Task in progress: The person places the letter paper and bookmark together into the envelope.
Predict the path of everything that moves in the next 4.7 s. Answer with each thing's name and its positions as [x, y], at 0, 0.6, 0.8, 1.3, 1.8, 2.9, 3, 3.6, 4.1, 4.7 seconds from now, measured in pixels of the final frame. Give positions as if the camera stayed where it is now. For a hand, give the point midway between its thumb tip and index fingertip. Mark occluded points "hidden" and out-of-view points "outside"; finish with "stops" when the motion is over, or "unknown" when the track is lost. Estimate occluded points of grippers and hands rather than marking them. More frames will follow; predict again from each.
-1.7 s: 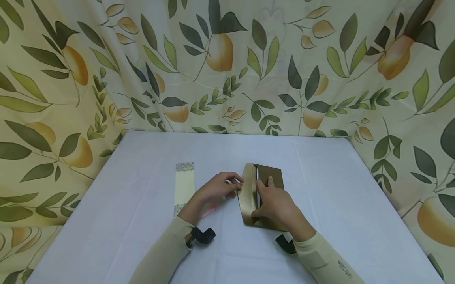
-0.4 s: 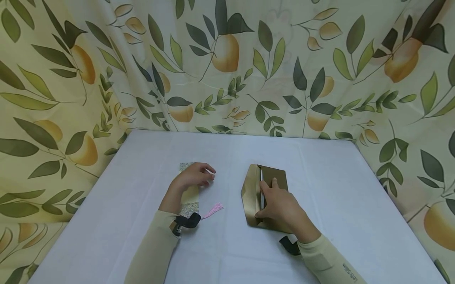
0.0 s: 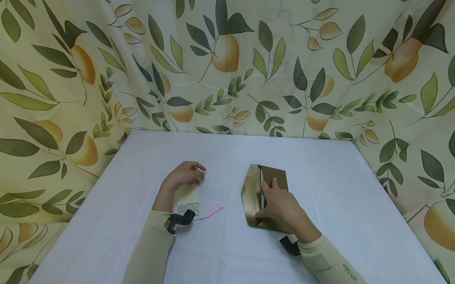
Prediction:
cream letter paper with pink-tasseled bookmark: [188, 190] [188, 188] [188, 189] [189, 189] [191, 186] [199, 174] [200, 173] [202, 172] [205, 172] [212, 171]
left hand: [213, 173] [201, 171] [199, 172] [201, 177] [204, 180] [209, 169] [210, 171] [212, 170] [215, 168] [221, 168]

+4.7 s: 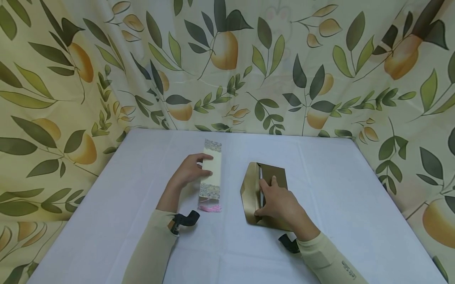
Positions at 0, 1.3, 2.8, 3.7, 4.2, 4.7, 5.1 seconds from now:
cream letter paper with pink-tasseled bookmark: [211, 170] [221, 177] [233, 184] [238, 187] [241, 188] stops
left hand: [220, 166] [231, 173] [243, 179] [246, 182] [248, 182] stops

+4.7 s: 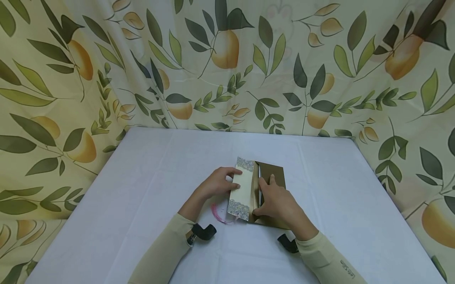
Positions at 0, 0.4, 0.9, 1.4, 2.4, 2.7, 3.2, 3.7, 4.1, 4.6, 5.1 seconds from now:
cream letter paper with pink-tasseled bookmark: [241, 189] [243, 188] [244, 187] [244, 188] [246, 190] [246, 189] [246, 189] [247, 189] stops

